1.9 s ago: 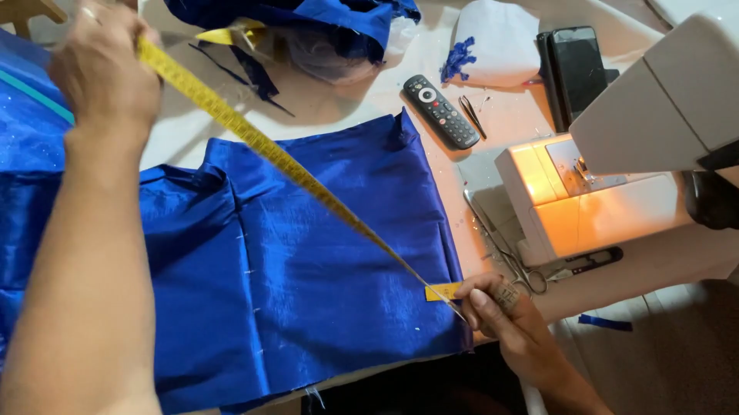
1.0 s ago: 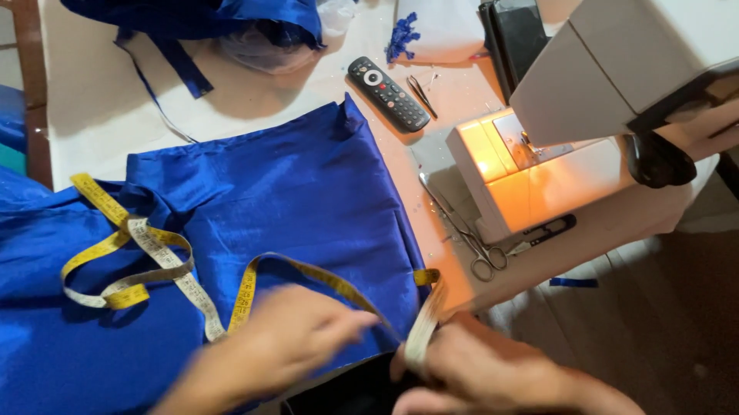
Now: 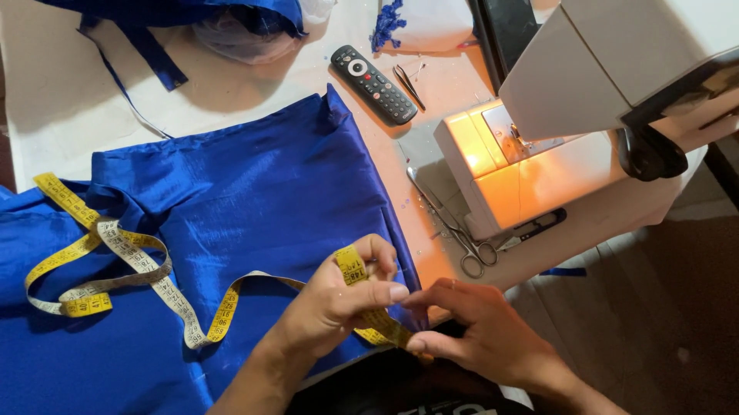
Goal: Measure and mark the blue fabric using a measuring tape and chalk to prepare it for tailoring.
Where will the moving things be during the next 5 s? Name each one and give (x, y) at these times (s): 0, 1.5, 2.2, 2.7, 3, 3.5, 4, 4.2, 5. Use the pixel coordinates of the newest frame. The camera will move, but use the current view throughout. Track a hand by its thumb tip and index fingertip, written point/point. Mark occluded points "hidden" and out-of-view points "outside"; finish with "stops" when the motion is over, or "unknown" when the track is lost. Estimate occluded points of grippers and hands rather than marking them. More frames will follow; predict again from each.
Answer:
left hand: (404, 290)/(387, 270) (382, 255)/(373, 256) (375, 263)/(380, 267) (395, 285)/(392, 247) (392, 283)/(387, 240) (396, 280)/(389, 248) (392, 280)/(389, 248) (383, 287)/(392, 249) (384, 288)/(391, 260)
right hand: (409, 345)/(405, 308) (411, 327)/(417, 319) (412, 338)/(416, 329) (413, 340)/(417, 331) (409, 333)/(411, 320) (419, 329)/(427, 319) (415, 239)/(408, 229) (390, 239)/(390, 234) (388, 229)/(386, 230)

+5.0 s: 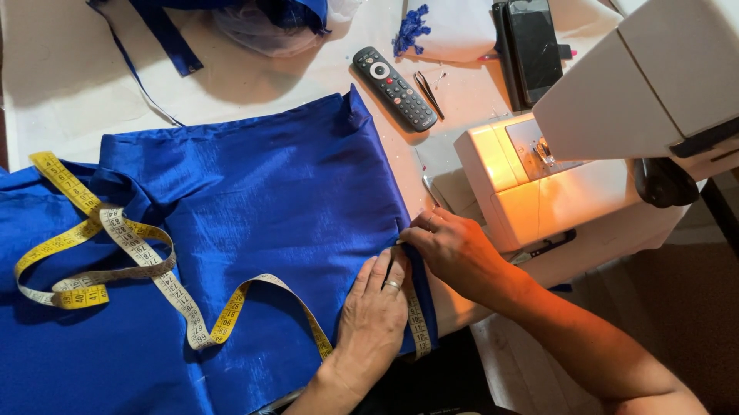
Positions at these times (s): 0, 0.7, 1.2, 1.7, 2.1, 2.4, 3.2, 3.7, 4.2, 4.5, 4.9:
small white chalk stick: hidden hidden (393, 242) (397, 240) (400, 240) (402, 258) (410, 310) (399, 309) (395, 299) stops
left hand: (395, 296)/(403, 268) (397, 299)/(410, 256) (399, 299)/(410, 256) (400, 295)/(409, 255) (395, 292)/(406, 253) (398, 263)/(394, 255) (384, 198)/(375, 202) (382, 205)/(378, 206) (386, 212)/(380, 213) (386, 218)/(383, 216) (387, 218)/(384, 218)
right hand: (406, 237)/(402, 237) (404, 236)/(397, 234) (399, 248)/(392, 243) (407, 241)/(396, 241) (411, 241)/(400, 242) (446, 251)/(432, 238) (413, 308)/(411, 306) (397, 310)/(403, 305) (397, 297)/(403, 299) (399, 294)/(399, 295) (397, 292)/(399, 289)

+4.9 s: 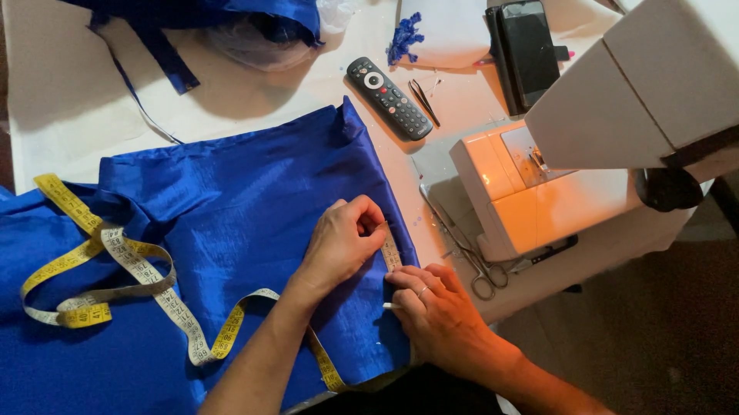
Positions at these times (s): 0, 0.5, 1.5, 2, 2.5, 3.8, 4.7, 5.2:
small white chalk stick: (391, 305) (391, 302) (399, 246) (386, 217) (383, 216) hidden hidden (390, 216)
left hand: (383, 230)/(380, 229) (379, 224)/(375, 211) (390, 260)/(390, 234) (382, 266)/(397, 235) stops
right hand: (394, 305)/(397, 301) (393, 301)/(393, 295) (409, 250)/(408, 240) (396, 223)/(397, 221) (391, 220)/(398, 222) (387, 225)/(380, 214) (386, 228)/(379, 216) (399, 221)/(391, 214)

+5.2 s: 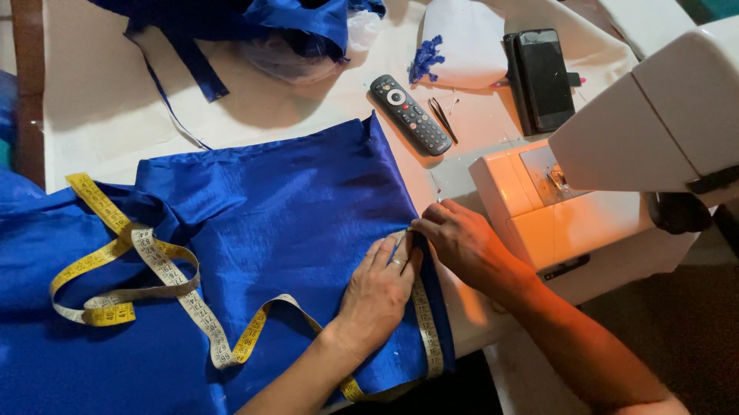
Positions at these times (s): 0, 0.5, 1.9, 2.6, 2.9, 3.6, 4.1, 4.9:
yellow and white measuring tape: (251, 335) (249, 336) (221, 351) (245, 346) (231, 351) stops
left hand: (403, 272)/(420, 241) (407, 258)/(412, 251) (384, 180)/(373, 166) (400, 237)/(398, 208) (395, 228)/(397, 214) (395, 236)/(390, 229) (401, 239)/(404, 235) (401, 238)/(404, 231)
right hand: (420, 232)/(411, 225) (463, 272)/(458, 277) (421, 293)/(418, 286) (421, 292)/(417, 295) (424, 303)/(415, 289) (424, 314)/(415, 292) (428, 318)/(419, 297) (430, 316)/(422, 295)

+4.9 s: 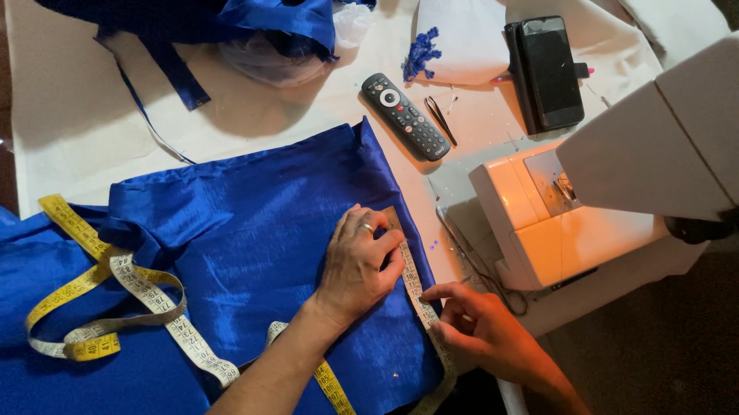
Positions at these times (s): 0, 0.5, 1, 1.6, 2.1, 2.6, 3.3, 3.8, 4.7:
yellow and white measuring tape: (225, 371) (226, 377) (244, 362) stops
left hand: (398, 246)/(401, 240) (403, 250)/(403, 231) (408, 248)/(407, 234) (415, 254)/(410, 240) (416, 253)/(408, 238) (415, 251)/(407, 239) (411, 250)/(411, 232) stops
right hand: (431, 328)/(422, 305) (431, 327)/(424, 306) (433, 220)/(419, 201) (407, 188)/(399, 181) (399, 197)/(383, 182) (395, 199)/(386, 197) (392, 202)/(386, 204) (402, 200)/(392, 200) (398, 203)/(385, 201)

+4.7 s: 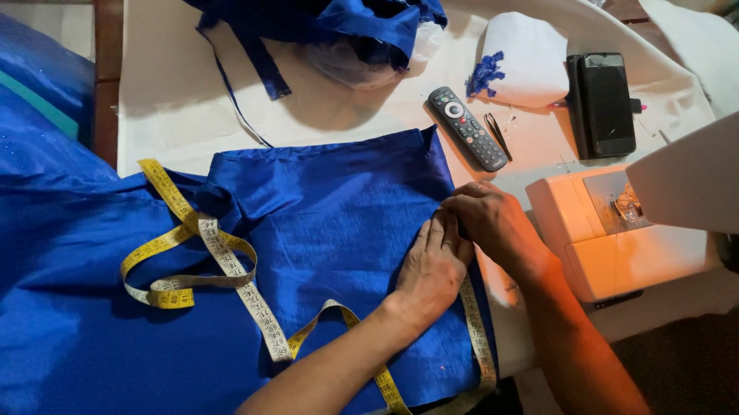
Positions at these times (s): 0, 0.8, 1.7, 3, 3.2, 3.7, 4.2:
yellow and white measuring tape: (297, 340) (300, 335) (302, 338) (302, 338) (302, 338) (302, 338) (257, 300)
left hand: (463, 254)/(463, 242) (449, 250)/(455, 229) (248, 195)/(231, 169) (281, 221)/(283, 213) (272, 206)/(275, 187) (374, 211)/(377, 208) (397, 189)/(405, 173)
right hand: (455, 211)/(442, 208) (495, 210)/(483, 215) (293, 306)/(285, 268) (298, 304)/(286, 266) (298, 305)/(286, 267) (383, 286)/(357, 275) (445, 247)/(462, 242)

